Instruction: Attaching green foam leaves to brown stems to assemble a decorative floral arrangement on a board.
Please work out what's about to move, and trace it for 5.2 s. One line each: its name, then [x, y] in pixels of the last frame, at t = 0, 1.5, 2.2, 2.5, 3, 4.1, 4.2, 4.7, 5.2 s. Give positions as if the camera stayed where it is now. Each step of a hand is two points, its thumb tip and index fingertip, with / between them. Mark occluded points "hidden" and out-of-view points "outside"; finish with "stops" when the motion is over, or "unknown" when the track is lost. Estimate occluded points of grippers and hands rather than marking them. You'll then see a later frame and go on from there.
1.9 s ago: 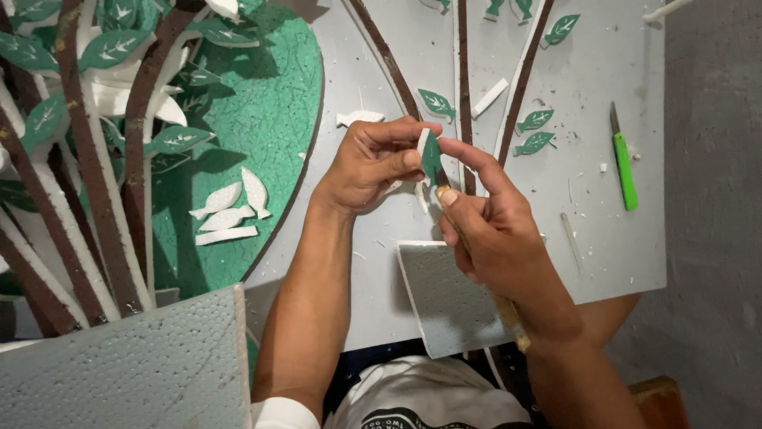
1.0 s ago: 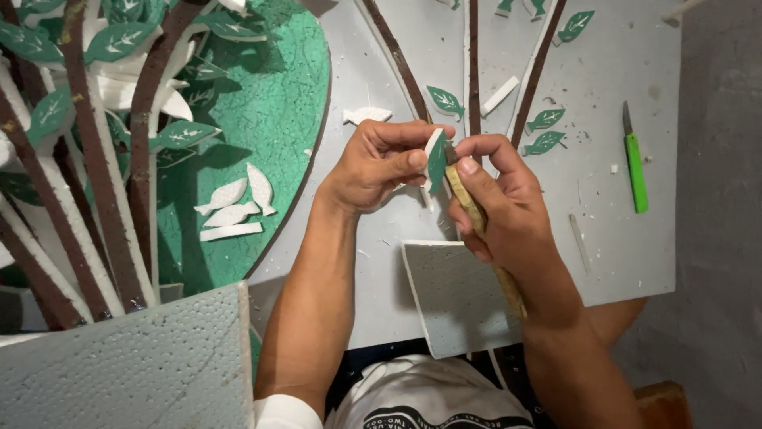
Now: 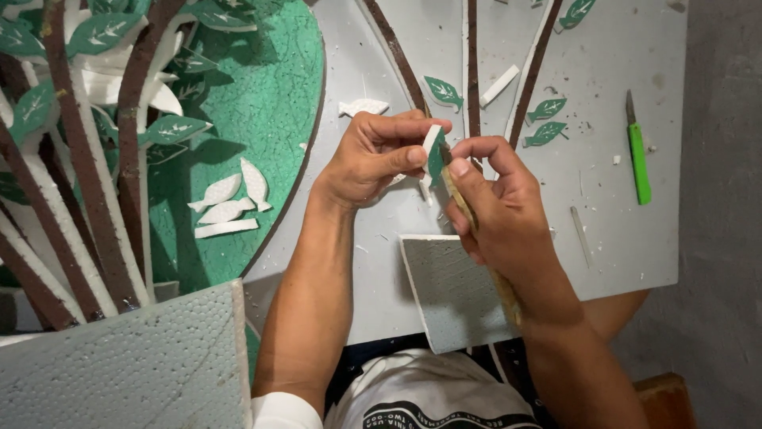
wooden-handled carving knife: [476, 228] [481, 246] [459, 231] [458, 230] [468, 241] [480, 236] [481, 237] [484, 240] [491, 239]
right hand: [461, 162]/[449, 151] [462, 184]/[446, 173] [451, 180]/[441, 161] [451, 180]/[441, 163] [451, 186]/[445, 174] [462, 173]/[445, 158] [460, 175]/[444, 159] [463, 179]/[447, 166] [472, 186]/[448, 172]

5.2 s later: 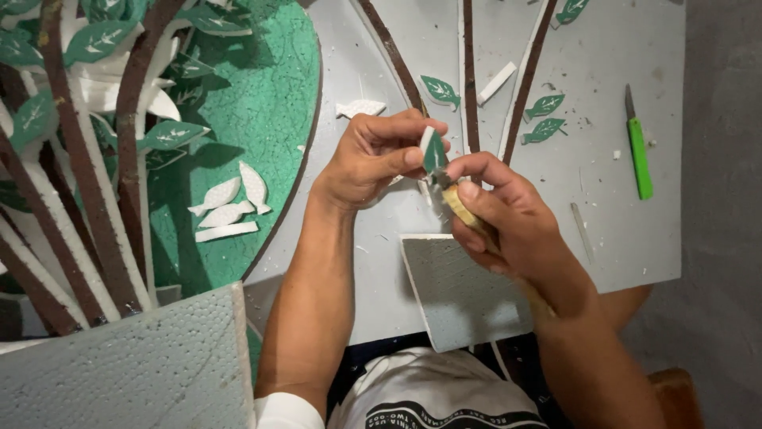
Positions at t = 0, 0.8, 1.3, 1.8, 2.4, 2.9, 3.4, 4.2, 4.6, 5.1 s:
wooden-handled carving knife: [489, 238] [483, 240] [474, 231] [472, 229] [477, 243] [464, 234] [464, 232] [473, 236] stops
left hand: [428, 159]/[441, 124] [412, 149]/[428, 115] [420, 157]/[433, 124] [421, 156]/[432, 123] [415, 147]/[427, 113] [419, 154]/[428, 122] [422, 156]/[430, 122] [419, 157]/[430, 124] stops
right hand: [469, 186]/[445, 172] [473, 187]/[451, 156] [453, 163]/[442, 142] [450, 165]/[443, 143] [461, 189]/[449, 158] [452, 166]/[442, 139] [451, 164]/[442, 142] stops

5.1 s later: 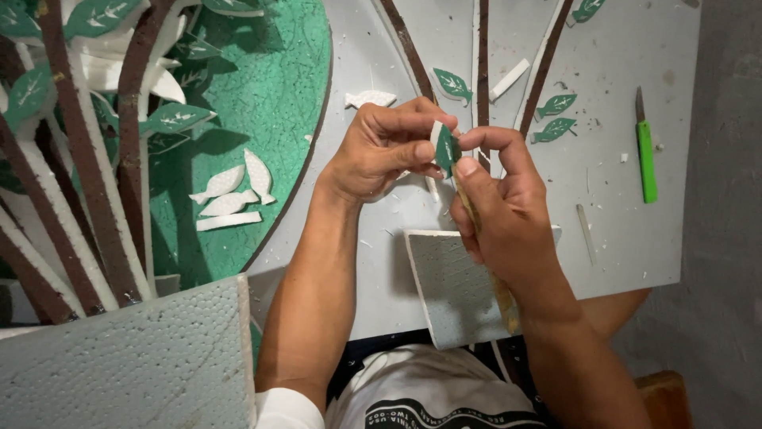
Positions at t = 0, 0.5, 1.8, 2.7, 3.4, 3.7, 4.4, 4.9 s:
right hand: [471, 163]/[460, 141] [472, 166]/[460, 143] [475, 175]/[463, 143] [472, 171]/[464, 143] [468, 174]/[463, 146] [466, 182]/[464, 149] [471, 172]/[464, 145] [469, 175]/[464, 146]

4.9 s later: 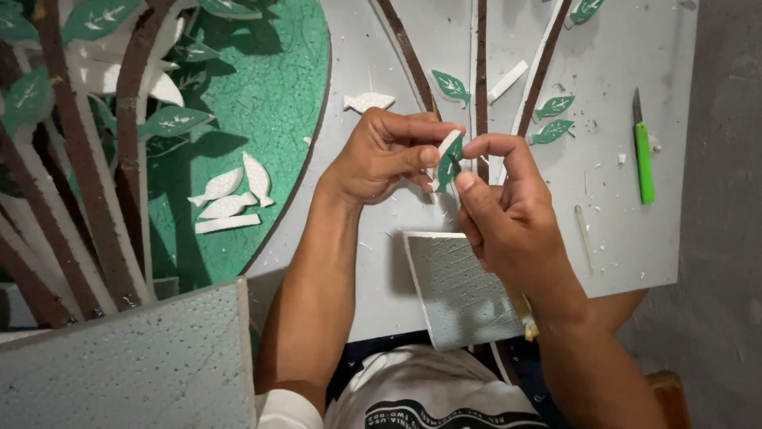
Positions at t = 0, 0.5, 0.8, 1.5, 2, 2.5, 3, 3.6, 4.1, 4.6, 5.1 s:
green foam leaf: [448, 160] [448, 156] [447, 157] [437, 141] [440, 140] [438, 141] [440, 143] stops
left hand: [439, 159]/[454, 129] [436, 155]/[455, 129] [434, 156]/[454, 129] [427, 146]/[436, 112] [430, 146]/[436, 112] [433, 145]/[439, 111] [431, 147]/[438, 113] [430, 147]/[440, 116] [432, 150]/[444, 119] stops
right hand: [468, 178]/[463, 148] [468, 183]/[461, 160] [463, 179]/[459, 159] [490, 174]/[469, 132] [474, 165]/[461, 138] [471, 165]/[459, 138] [467, 170]/[457, 140] [467, 178]/[455, 145] [473, 173]/[458, 143] [470, 177]/[459, 147] [467, 185]/[453, 147]

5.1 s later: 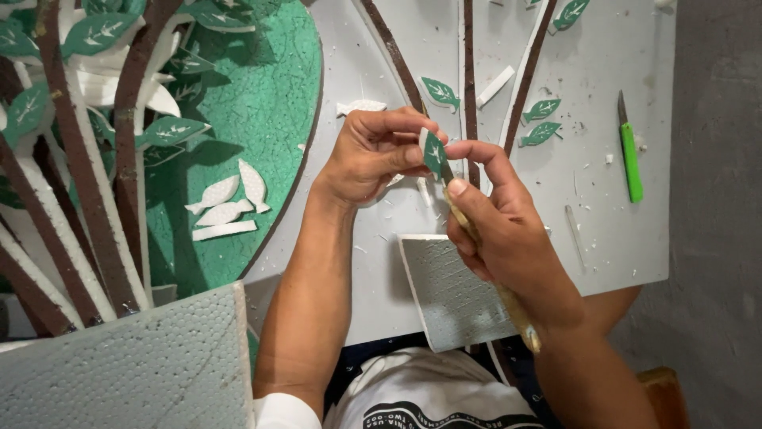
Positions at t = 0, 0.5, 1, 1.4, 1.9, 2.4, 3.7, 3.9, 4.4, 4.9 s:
left hand: [426, 156]/[433, 124] [423, 150]/[438, 124] [428, 152]/[443, 127] [429, 152]/[445, 128] [428, 153]/[443, 129] [427, 155]/[441, 131] [429, 162]/[447, 139] [430, 161]/[447, 137] [426, 161]/[442, 136] [422, 158]/[442, 129]
right hand: [458, 187]/[444, 150] [468, 183]/[452, 155] [457, 187]/[448, 162] [457, 185]/[447, 162] [455, 194]/[446, 163] [457, 195]/[444, 166] [450, 191]/[448, 181] [450, 192]/[446, 178] [449, 186]/[445, 176] [475, 180]/[457, 167]

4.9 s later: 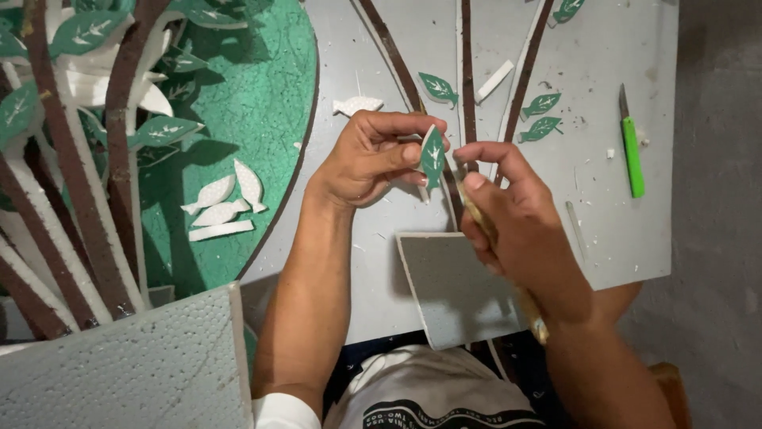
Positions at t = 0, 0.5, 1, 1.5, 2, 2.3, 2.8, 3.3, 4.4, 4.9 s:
wooden-handled carving knife: [497, 248] [488, 250] [488, 253] [495, 258] [505, 249] [512, 249] [492, 250] [485, 246] [495, 254] [493, 249]
right hand: [473, 177]/[455, 164] [448, 187]/[445, 172] [449, 187]/[447, 175] [452, 193]/[446, 177] [457, 188]/[448, 178] [475, 187]/[459, 165] [458, 192]/[446, 167] [451, 188]/[444, 169] [467, 191]/[453, 165] [451, 190]/[444, 181]

